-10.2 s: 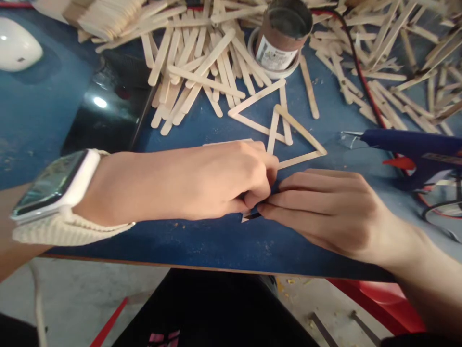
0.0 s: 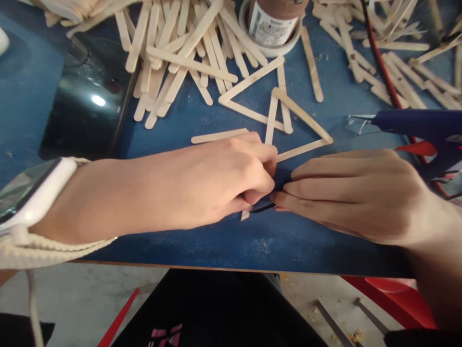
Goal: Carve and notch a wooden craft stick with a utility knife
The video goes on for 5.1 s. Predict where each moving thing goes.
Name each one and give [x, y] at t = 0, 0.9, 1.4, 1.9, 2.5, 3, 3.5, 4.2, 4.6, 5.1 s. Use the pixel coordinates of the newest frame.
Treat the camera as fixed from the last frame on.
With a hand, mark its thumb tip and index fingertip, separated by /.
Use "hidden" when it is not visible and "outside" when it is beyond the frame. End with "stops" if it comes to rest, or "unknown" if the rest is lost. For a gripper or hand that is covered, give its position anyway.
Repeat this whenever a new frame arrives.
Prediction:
yellow utility knife: [321, 185] [318, 186] hidden hidden [297, 198] [308, 180] [306, 178] [307, 188] [309, 188] [304, 190]

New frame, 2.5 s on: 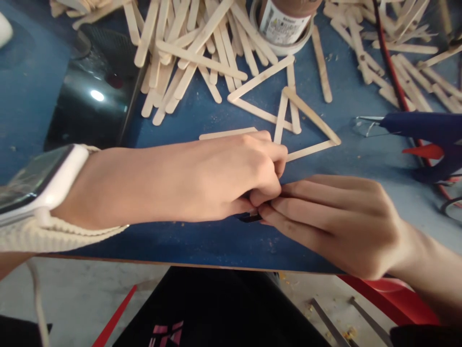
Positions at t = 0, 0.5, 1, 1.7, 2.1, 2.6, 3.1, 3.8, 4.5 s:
yellow utility knife: [307, 198] [318, 180] [316, 178] [317, 188] [318, 188] [315, 190] [317, 191] [316, 185] [313, 190]
right hand: [277, 213]/[273, 222] [289, 204]/[291, 211] [289, 200]/[290, 209] [283, 210]/[283, 221] [281, 211]/[278, 221] [281, 214]/[271, 223] [274, 215]/[274, 229] [285, 208]/[293, 216] [270, 212]/[281, 219]

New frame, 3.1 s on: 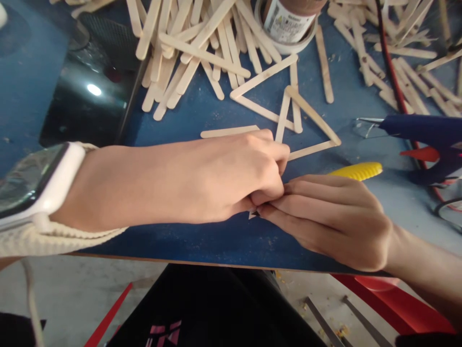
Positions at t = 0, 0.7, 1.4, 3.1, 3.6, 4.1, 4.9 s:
yellow utility knife: [318, 190] [316, 184] [313, 189] [419, 231] [415, 215] [408, 189] [356, 134]
wooden craft stick with angled tip: [253, 213] [253, 213] [253, 209] [253, 186] [253, 186] [253, 186] hidden
left hand: [253, 193]/[248, 213] [254, 197]/[245, 210] [263, 197]/[249, 214] unknown
right hand: [274, 213]/[274, 227] [284, 207]/[292, 214] [270, 210]/[280, 218] [385, 230]/[373, 236] unknown

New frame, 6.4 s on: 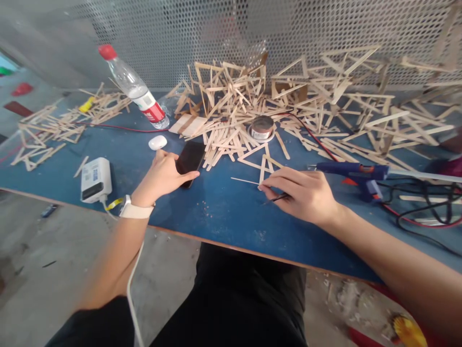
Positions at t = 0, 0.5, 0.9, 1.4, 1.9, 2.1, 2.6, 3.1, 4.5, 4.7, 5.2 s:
yellow utility knife: [284, 197] [283, 196] [282, 196] [283, 195] [281, 197] [281, 197] [282, 187] [289, 184] [278, 192] [276, 192] [276, 197]
wooden craft stick with angled tip: [245, 181] [245, 182] [244, 184] [245, 182] [245, 185] [245, 184] [246, 181] [253, 200] [258, 222] stops
black smartphone: [188, 162] [170, 144] [179, 145] [165, 154] [170, 159] [173, 160] stops
left hand: [198, 173]/[183, 168] [174, 151]/[164, 156] [180, 160]/[171, 161] [155, 144]/[146, 159] [163, 153]/[155, 166] [171, 156]/[163, 161] [231, 179]/[234, 167] [250, 189]/[254, 195] [252, 208]/[249, 210] stops
right hand: [265, 187]/[265, 187] [266, 187]/[263, 187] [265, 188]/[262, 188] [265, 186]/[264, 187] [263, 188]/[263, 188] [263, 188]/[263, 188] [269, 181]/[265, 182] [274, 188]/[271, 180] [268, 207]/[257, 214] [268, 206]/[258, 214] [255, 207]/[259, 217]

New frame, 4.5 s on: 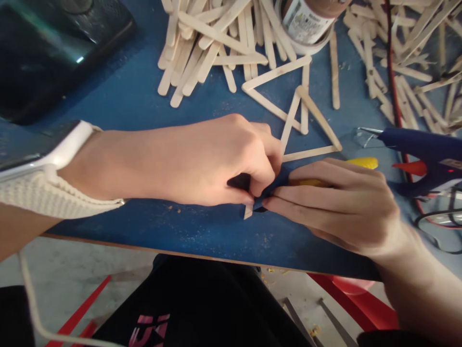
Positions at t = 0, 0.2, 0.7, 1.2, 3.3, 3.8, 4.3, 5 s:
yellow utility knife: [316, 183] [315, 183] [310, 190] [313, 191] [311, 190] [307, 195] [314, 187] [314, 187]
wooden craft stick with angled tip: [250, 207] [249, 208] [249, 208] [248, 210] [246, 216] stops
left hand: [253, 200]/[250, 207] [251, 199]/[249, 203] [252, 195]/[247, 204] [255, 201]/[249, 210] [255, 196]/[246, 217] [260, 194]/[242, 218] [261, 199]/[243, 223] [256, 198]/[241, 218]
right hand: [290, 208]/[263, 212] [293, 208]/[264, 212] [264, 204]/[263, 215] [272, 207]/[256, 217] [279, 215]/[273, 223] [275, 223]/[271, 236] [288, 211]/[278, 219] [280, 218]/[274, 229]

